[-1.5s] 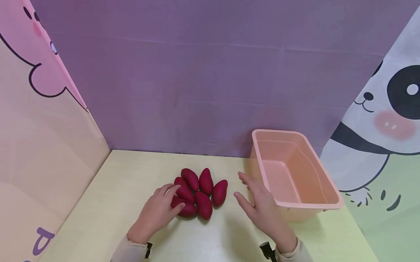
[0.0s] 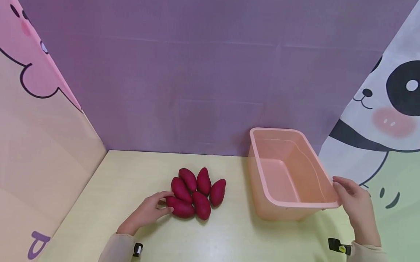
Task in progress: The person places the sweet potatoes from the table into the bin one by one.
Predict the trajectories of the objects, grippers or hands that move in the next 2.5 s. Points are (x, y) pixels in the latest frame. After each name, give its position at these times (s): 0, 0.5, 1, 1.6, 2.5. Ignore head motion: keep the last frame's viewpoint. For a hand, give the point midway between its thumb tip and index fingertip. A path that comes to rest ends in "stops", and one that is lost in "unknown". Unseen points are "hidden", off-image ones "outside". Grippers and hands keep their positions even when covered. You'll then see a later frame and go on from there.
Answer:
dark red sweet potato: (180, 207) (181, 210) (183, 209) (189, 198) (223, 162)
left hand: (170, 200) (168, 201) (169, 202) (174, 191) (205, 157)

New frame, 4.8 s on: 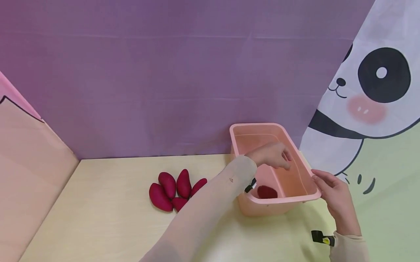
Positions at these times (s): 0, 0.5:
left hand: (282, 165) (269, 159)

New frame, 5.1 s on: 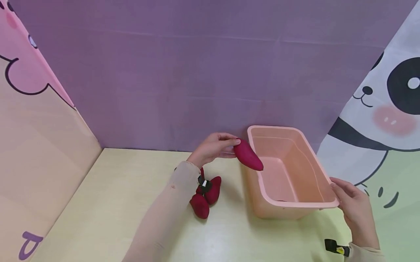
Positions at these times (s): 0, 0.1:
dark red sweet potato: (248, 155) (256, 153)

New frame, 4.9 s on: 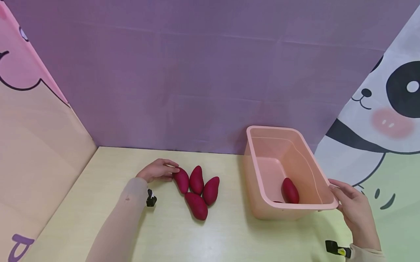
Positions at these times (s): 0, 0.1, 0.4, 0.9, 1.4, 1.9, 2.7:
dark red sweet potato: (182, 180) (182, 180) (180, 180) (191, 174) (209, 162) (232, 151) hidden
left hand: (174, 168) (174, 168) (172, 168) (176, 163) (190, 154) (213, 143) unknown

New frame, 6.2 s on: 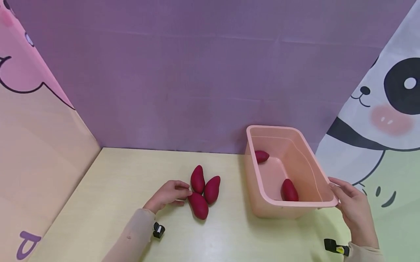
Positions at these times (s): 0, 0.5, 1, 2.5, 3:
dark red sweet potato: (199, 205) (200, 206) (201, 209) (216, 182) (246, 156)
left hand: (186, 189) (187, 192) (186, 199) (197, 177) (226, 152)

